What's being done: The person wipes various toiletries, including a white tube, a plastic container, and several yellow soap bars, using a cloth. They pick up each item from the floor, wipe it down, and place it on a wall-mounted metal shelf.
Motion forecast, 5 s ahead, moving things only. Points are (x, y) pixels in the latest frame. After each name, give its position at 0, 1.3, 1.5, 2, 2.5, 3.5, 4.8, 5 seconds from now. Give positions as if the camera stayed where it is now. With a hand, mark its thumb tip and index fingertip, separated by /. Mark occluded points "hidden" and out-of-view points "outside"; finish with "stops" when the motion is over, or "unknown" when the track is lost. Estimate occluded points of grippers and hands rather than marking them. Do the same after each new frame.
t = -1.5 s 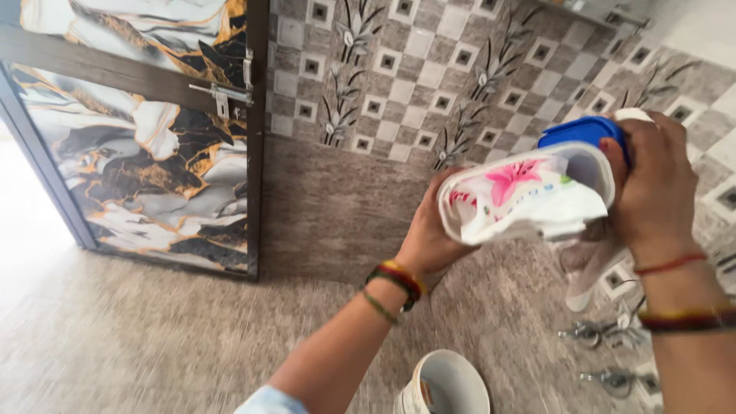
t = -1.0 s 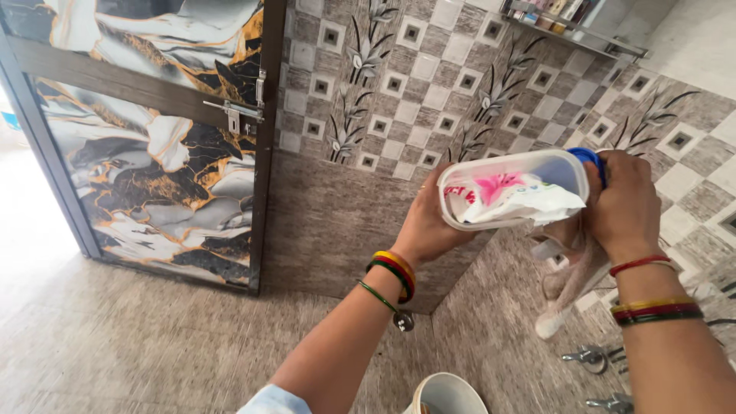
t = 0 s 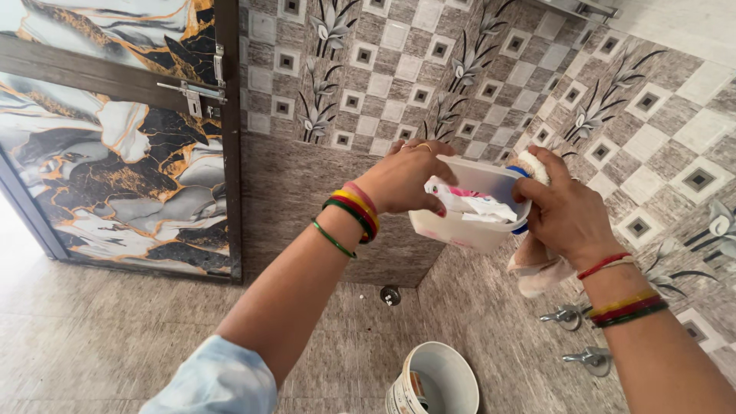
translucent plastic container with detergent packet: (471, 207) (450, 196) (452, 182) (430, 179) (448, 210) (458, 218) (447, 196) (441, 203)
blue container lid: (521, 195) (546, 168) (514, 159) (441, 165) (467, 174) (481, 177) (433, 161) (439, 166)
peach and white striped cloth: (541, 259) (556, 232) (544, 227) (473, 237) (507, 213) (517, 261) (462, 224) (477, 230)
left hand: (437, 216)/(450, 184) (444, 207)/(422, 147) (451, 210)/(426, 153) (461, 205)/(423, 144) (460, 212)/(438, 146) (458, 203)/(444, 133) (447, 171)/(435, 143) (453, 182)/(428, 158)
right hand: (537, 204)/(524, 199) (564, 157)/(591, 116) (516, 161)/(533, 111) (422, 198)/(451, 126) (507, 132)/(522, 112) (515, 182)/(509, 174) (457, 144)/(439, 130) (458, 156)/(458, 145)

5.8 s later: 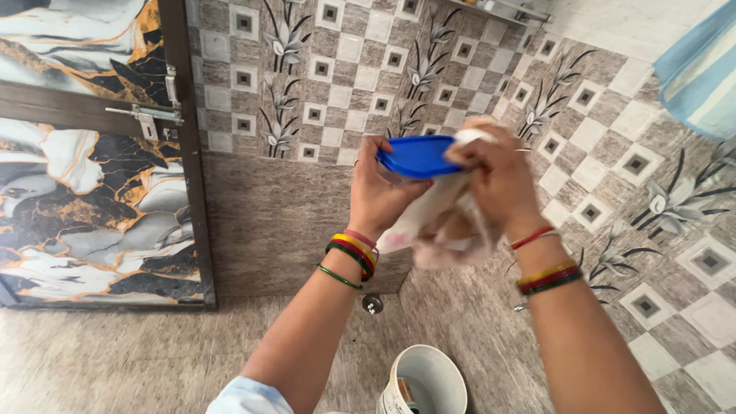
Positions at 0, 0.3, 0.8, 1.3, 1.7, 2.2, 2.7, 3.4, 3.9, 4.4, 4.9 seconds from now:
translucent plastic container with detergent packet: (423, 198) (424, 188) (452, 177) (468, 161) (454, 110) (438, 141) (450, 152) (455, 127) (438, 122) (426, 120) (463, 147)
blue container lid: (421, 155) (415, 138) (452, 118) (470, 93) (460, 64) (443, 88) (449, 83) (444, 66) (406, 73) (424, 72) (470, 76)
peach and white striped cloth: (455, 224) (464, 206) (499, 225) (504, 289) (454, 229) (484, 233) (505, 205) (466, 223) (419, 244) (466, 181) (505, 212)
left hand: (426, 184)/(386, 154) (416, 153)/(374, 149) (441, 138)/(400, 125) (426, 117)/(398, 102) (476, 126)/(453, 112) (442, 144)/(431, 129) (415, 139)/(428, 127) (447, 131)/(436, 120) (434, 121)/(414, 120) (449, 140)/(433, 124) (447, 150)/(436, 125)
right hand: (472, 160)/(456, 157) (445, 169)/(448, 139) (511, 119)/(509, 106) (534, 191)/(487, 166) (457, 170)/(482, 121) (468, 102)/(501, 77) (514, 124)/(522, 95) (526, 138)/(547, 129) (467, 182)/(485, 162) (463, 109)/(476, 62) (545, 88)/(534, 94)

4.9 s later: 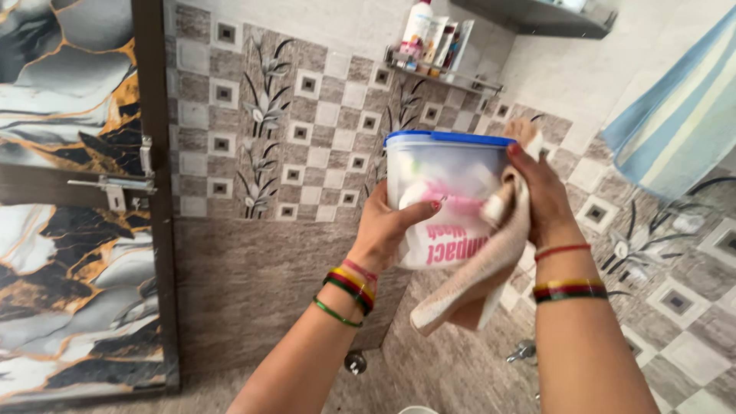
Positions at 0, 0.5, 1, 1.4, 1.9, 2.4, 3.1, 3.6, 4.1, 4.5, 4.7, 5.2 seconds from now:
translucent plastic container with detergent packet: (449, 201) (453, 127) (428, 42) (431, 24) outside outside outside outside outside outside outside outside
blue container lid: (450, 138) (445, 67) outside outside outside outside outside outside outside outside outside outside
peach and white striped cloth: (492, 259) (484, 248) (493, 158) (465, 123) (458, 79) (508, 58) (517, 60) (517, 63) (514, 66) (502, 74) (496, 76) (494, 92)
left hand: (435, 206)/(421, 181) (433, 132)/(417, 120) (421, 41)/(404, 39) (426, 20)/(410, 11) outside outside outside (467, 4)/(465, 1) outside outside (483, 22)/outside (474, 47)/(471, 13)
right hand: (515, 146)/(504, 149) (508, 163)/(496, 156) (492, 106)/(499, 106) (450, 90)/(473, 34) (458, 37)/outside (503, 27)/(511, 6) (509, 34)/(519, 19) (510, 35)/(517, 17) (510, 38)/(515, 20) (503, 45)/(518, 4) (495, 48)/(518, 2) (485, 65)/(498, 47)

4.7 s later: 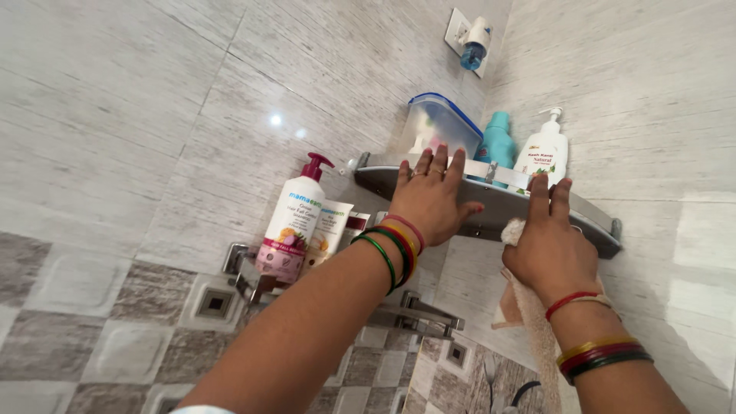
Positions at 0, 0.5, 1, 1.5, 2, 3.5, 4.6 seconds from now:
peach and white striped cloth: (529, 308) (535, 345) (514, 350) outside hidden hidden hidden
left hand: (482, 203)/(456, 147) (483, 252)/(458, 185) (540, 379)/(484, 281) outside unknown
right hand: (513, 251)/(545, 173) (500, 284)/(509, 246) (545, 279)/(521, 283) outside unknown

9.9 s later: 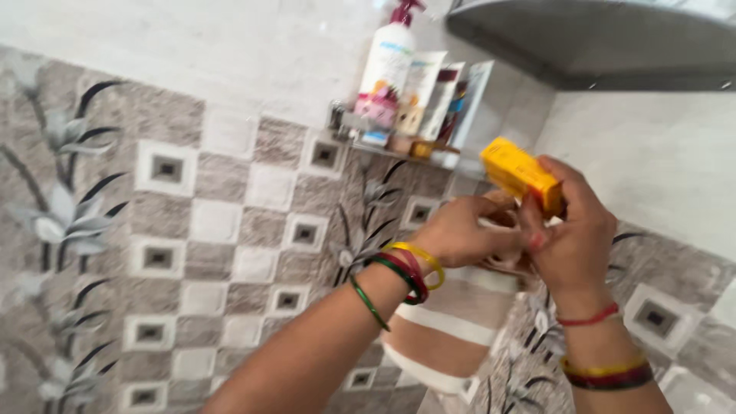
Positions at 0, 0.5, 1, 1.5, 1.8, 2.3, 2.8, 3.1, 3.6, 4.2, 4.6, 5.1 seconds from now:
peach and white striped cloth: (454, 316) (402, 203) (405, 208) (411, 206) (411, 208) (408, 216) (552, 362) outside hidden hidden hidden hidden
yellow soap box: (521, 176) (520, 143) (508, 161) (513, 164) (516, 166) (520, 163) (533, 160) (533, 160) hidden hidden hidden hidden
left hand: (523, 235)/(505, 224) (480, 178)/(489, 138) (479, 182)/(486, 143) (479, 183)/(489, 142) (479, 182)/(490, 142) (480, 199)/(498, 160) (656, 279)/(733, 197) unknown
right hand: (529, 196)/(545, 162) (528, 149)/(521, 128) (515, 154)/(509, 153) (540, 153)/(524, 149) (534, 163)/(526, 160) (533, 214)/(548, 159) outside unknown

